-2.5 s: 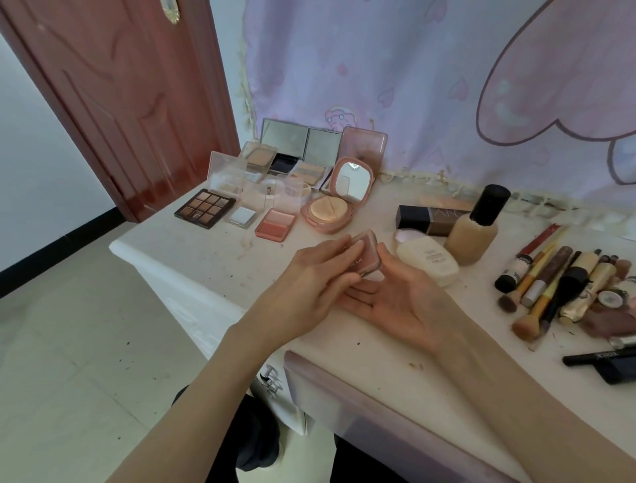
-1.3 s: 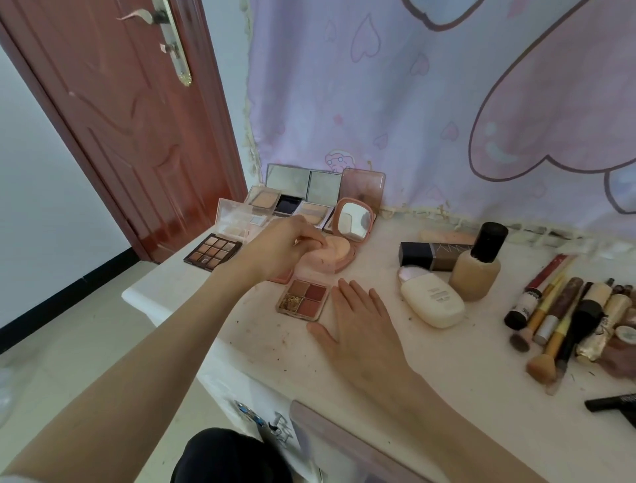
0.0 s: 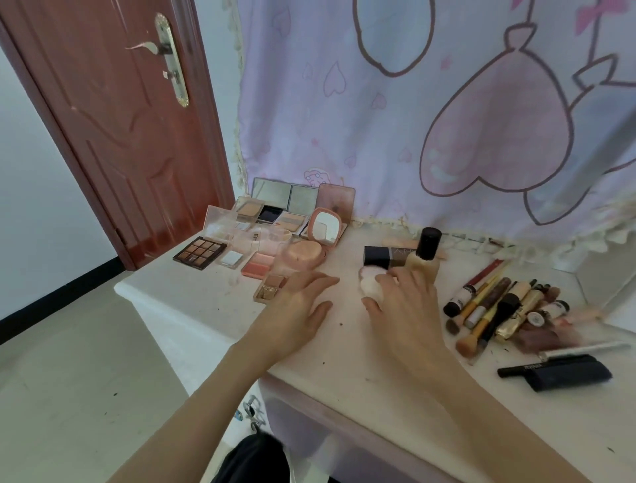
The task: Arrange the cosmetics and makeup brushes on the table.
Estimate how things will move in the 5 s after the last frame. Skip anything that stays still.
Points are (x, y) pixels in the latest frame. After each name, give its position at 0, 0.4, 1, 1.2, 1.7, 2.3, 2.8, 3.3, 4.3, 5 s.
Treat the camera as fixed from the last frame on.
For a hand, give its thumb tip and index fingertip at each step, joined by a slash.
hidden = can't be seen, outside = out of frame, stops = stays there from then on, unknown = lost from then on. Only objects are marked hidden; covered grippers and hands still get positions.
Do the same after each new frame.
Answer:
cream oval bottle: (373, 285) (388, 284) (473, 268) (490, 258) (493, 225) (467, 191) (436, 188) (466, 188) (445, 215) (402, 216)
rose-gold bottle cap: (369, 271) (356, 280) (431, 244) (438, 239) (451, 195) (444, 153) (407, 163) (383, 206) (398, 228) (386, 228)
left hand: (327, 298)/(335, 274) (361, 294)/(362, 252) (446, 245)/(448, 233) (450, 218)/(435, 240) (465, 175)/(473, 166) (455, 166)/(477, 133) (402, 170)/(425, 147) (385, 206)/(382, 211) (400, 229)/(395, 232) (370, 225)/(368, 221)
right hand: (365, 290)/(372, 272) (389, 278)/(389, 273) (465, 241)/(429, 256) (481, 248)/(469, 245) (504, 213)/(453, 227) (460, 196)/(423, 202) (436, 190)/(403, 197) (456, 202)/(466, 185) (438, 232)/(448, 218) (398, 228)/(409, 220)

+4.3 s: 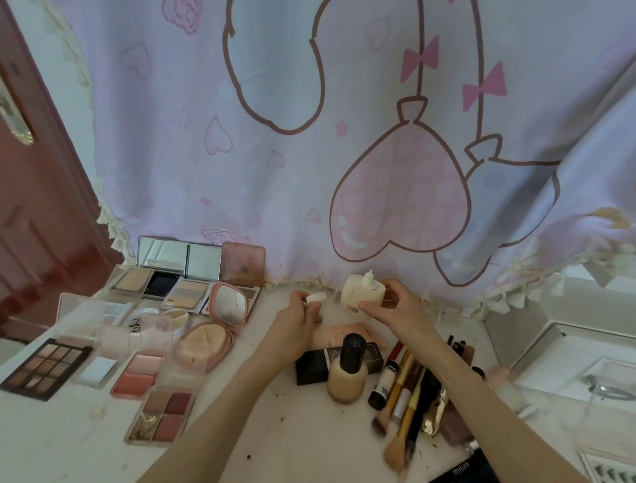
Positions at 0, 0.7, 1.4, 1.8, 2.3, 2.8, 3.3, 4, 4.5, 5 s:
cream oval bottle: (362, 292) (318, 286) (305, 287) (310, 296) stops
rose-gold bottle cap: (315, 298) (303, 295) (292, 293) stops
beige foundation bottle with round black cap: (348, 374) (348, 374) (348, 374) (348, 374) (346, 378) (370, 353) (350, 346) (363, 311) (343, 279) (337, 279)
left hand: (317, 300)/(314, 300) (286, 291)/(284, 284) (285, 296)/(289, 282) (286, 319)/(281, 295) (338, 348)/(371, 334) (342, 283)/(328, 306) (322, 270)/(326, 300) (344, 266)/(356, 253) (327, 250)/(336, 226) (337, 251)/(337, 220)
right hand: (358, 303)/(367, 284) (317, 294)/(328, 281) (308, 296)/(311, 277) (360, 309)/(348, 300) (335, 392)/(354, 365) (383, 329)/(341, 350) (358, 343)/(335, 346) (370, 308)/(343, 310) (350, 284)/(330, 276) (340, 293)/(334, 268)

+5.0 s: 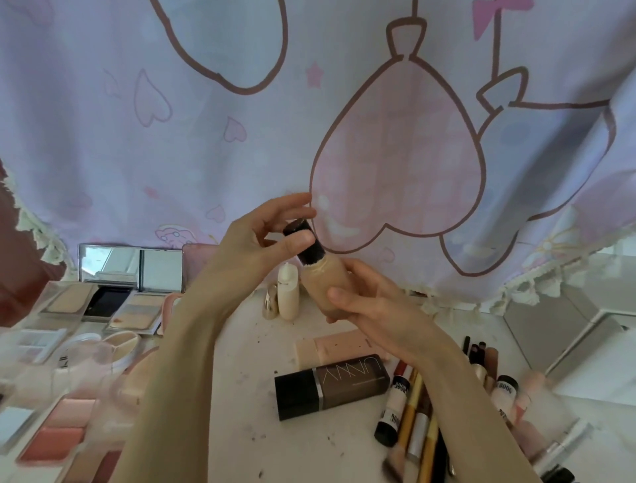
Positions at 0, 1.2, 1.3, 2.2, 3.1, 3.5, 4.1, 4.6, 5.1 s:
beige foundation bottle with round black cap: (322, 277) (322, 296) (323, 297) (324, 292) (329, 295) stops
brown rectangular foundation bottle: (349, 381) (349, 381) (349, 381) (349, 381) (339, 383) (347, 374) (394, 304) (396, 306) (373, 321)
square black cap: (296, 394) (296, 394) (296, 394) (296, 394) (296, 394) (299, 348) (360, 239) (364, 235) (348, 250)
left hand: (319, 240)/(316, 199) (319, 250)/(326, 228) (319, 252)/(328, 230) (321, 250)/(328, 227) (321, 239)/(330, 220) (321, 237)/(334, 222) (349, 225)/(369, 210) (358, 213)/(387, 201) (351, 222)/(370, 209)
right hand: (327, 295)/(317, 264) (316, 310)/(323, 281) (317, 309)/(322, 280) (319, 302)/(324, 280) (319, 396)/(316, 354) (323, 371)/(317, 343) (390, 250)/(337, 286) (378, 268)/(345, 299) (353, 264)/(323, 289)

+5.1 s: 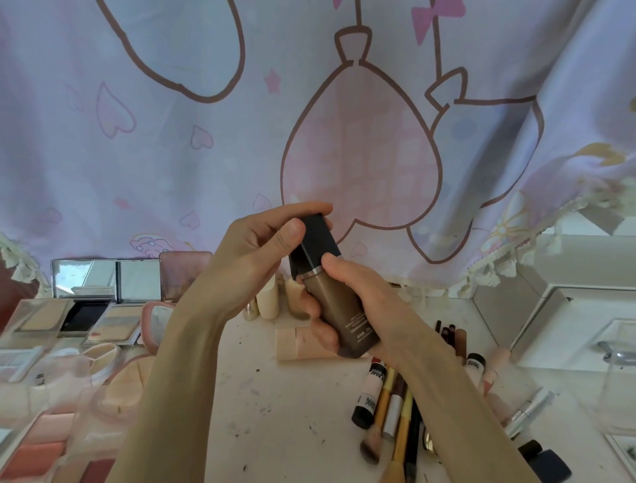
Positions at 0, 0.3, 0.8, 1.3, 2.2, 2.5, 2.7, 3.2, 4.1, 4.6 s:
brown rectangular foundation bottle: (339, 309) (333, 313) (369, 315) (370, 293) (365, 294) (363, 292) (358, 292) (360, 297) stops
square black cap: (312, 244) (308, 242) (311, 230) (329, 274) (348, 302) (347, 301) (341, 299) (338, 306) stops
peach cosmetic tube: (313, 344) (313, 344) (313, 344) (313, 344) (313, 344) (313, 344) (313, 344) (313, 344) (358, 350) (365, 398)
pale peach tube cap: (286, 344) (286, 344) (286, 344) (286, 344) hidden hidden hidden hidden (309, 364) (319, 419)
left hand: (310, 217)/(332, 205) (303, 215)/(328, 202) (307, 211)/(325, 197) (333, 273)/(345, 240) (339, 297)/(349, 288) (334, 291)/(345, 281) (331, 301)/(340, 299) (327, 336)/(334, 301) (330, 371)/(329, 332) (325, 374)/(339, 357)
right hand: (318, 258)/(294, 284) (312, 257)/(292, 275) (341, 259)/(315, 286) (357, 273)/(355, 252) (367, 287)/(359, 255) (366, 288)/(359, 264) (361, 292)/(360, 275) (376, 303)/(373, 277) (400, 329)/(393, 314) (380, 358)/(362, 367)

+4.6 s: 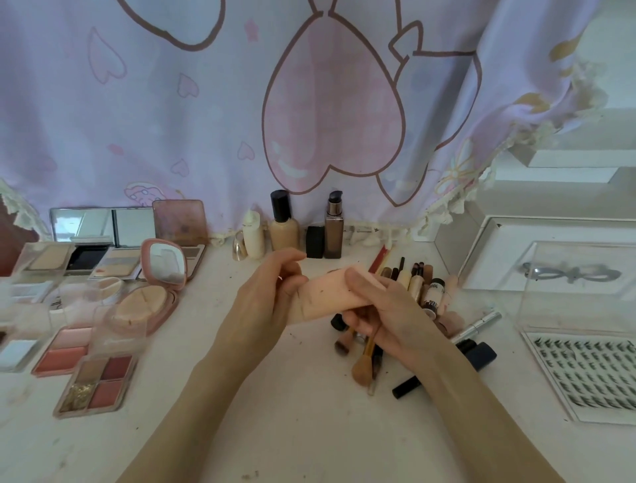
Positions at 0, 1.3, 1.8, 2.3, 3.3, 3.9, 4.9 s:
peach cosmetic tube: (330, 294) (353, 281) (345, 285) (368, 275) (356, 257) (357, 255) (361, 255)
pale peach tube cap: (294, 308) (305, 273) (291, 273) (278, 271) (313, 265) (329, 266) (338, 267)
left hand: (299, 277)/(310, 263) (308, 292)/(309, 263) (306, 288)/(304, 251) (286, 269)/(287, 260) (317, 257)/(304, 255) (334, 266)/(322, 257) (335, 268)/(328, 252)
right hand: (344, 270)/(332, 282) (365, 270)/(352, 274) (355, 275)/(342, 264) (370, 268)/(372, 261) (350, 261)/(364, 243) (352, 272)/(360, 246) (361, 273)/(359, 259)

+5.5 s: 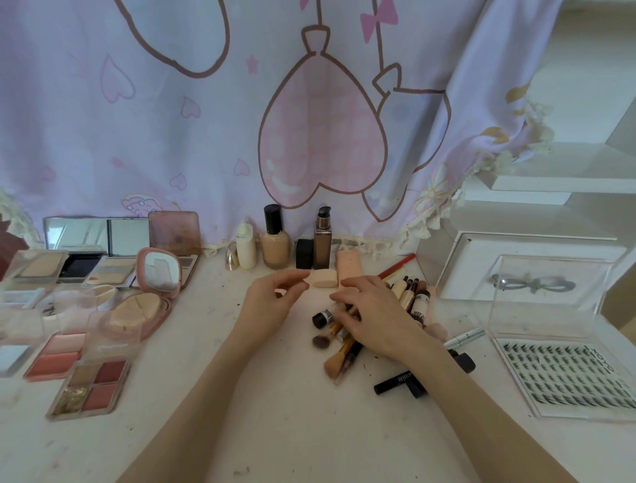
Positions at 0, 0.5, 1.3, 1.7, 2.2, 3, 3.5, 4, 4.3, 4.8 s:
white lip tint tube with black ends: (332, 314) (328, 289) (342, 287) (330, 295) (326, 294) (317, 298) (307, 300) (297, 301) stops
left hand: (303, 279)/(309, 266) (283, 276)/(285, 283) (326, 300)/(326, 275) (313, 291)/(314, 295) (303, 280)/(310, 295) (303, 280)/(304, 304) (291, 274)/(296, 279) (280, 272)/(290, 254) stops
right hand: (333, 304)/(326, 288) (324, 286)/(326, 281) (340, 277)/(335, 290) (332, 277)/(320, 298) (329, 277)/(319, 289) (323, 296)/(321, 286) (314, 303)/(315, 292) (301, 309)/(294, 295) (298, 313)/(298, 300) (300, 312)/(300, 300)

